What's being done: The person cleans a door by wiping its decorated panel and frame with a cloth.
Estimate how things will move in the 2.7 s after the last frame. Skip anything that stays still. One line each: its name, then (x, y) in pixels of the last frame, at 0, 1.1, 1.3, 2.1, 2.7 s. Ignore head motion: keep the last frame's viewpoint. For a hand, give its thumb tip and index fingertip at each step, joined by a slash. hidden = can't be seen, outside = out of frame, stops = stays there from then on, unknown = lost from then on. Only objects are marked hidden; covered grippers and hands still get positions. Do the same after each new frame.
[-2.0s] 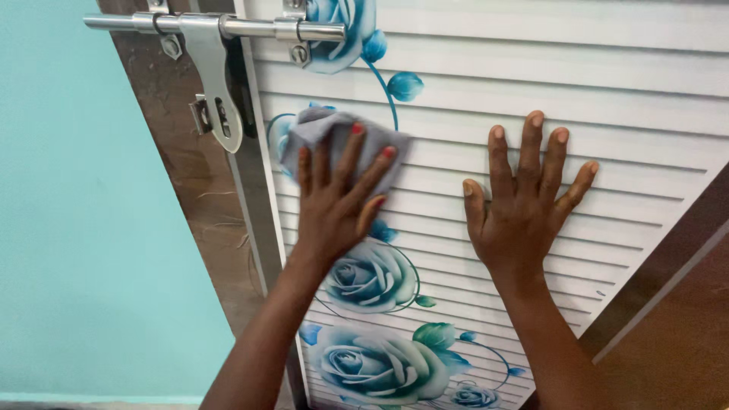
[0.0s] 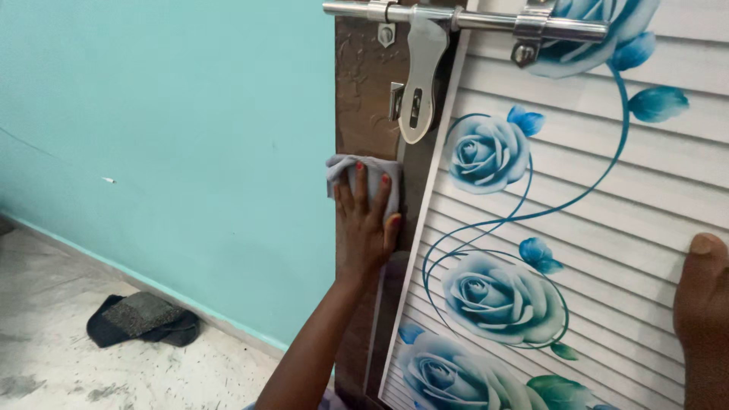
grey cleaning cloth: (363, 184) (336, 165) (376, 177) (448, 175) (603, 224)
left hand: (409, 219)/(399, 181) (377, 185)/(358, 149) (429, 199)/(405, 159) (495, 219)/(495, 173) (620, 296)/(605, 214)
right hand: (666, 245)/(724, 212) (642, 250)/(688, 218) (635, 251)/(682, 212) (654, 263)/(700, 226) (642, 300)/(614, 235)

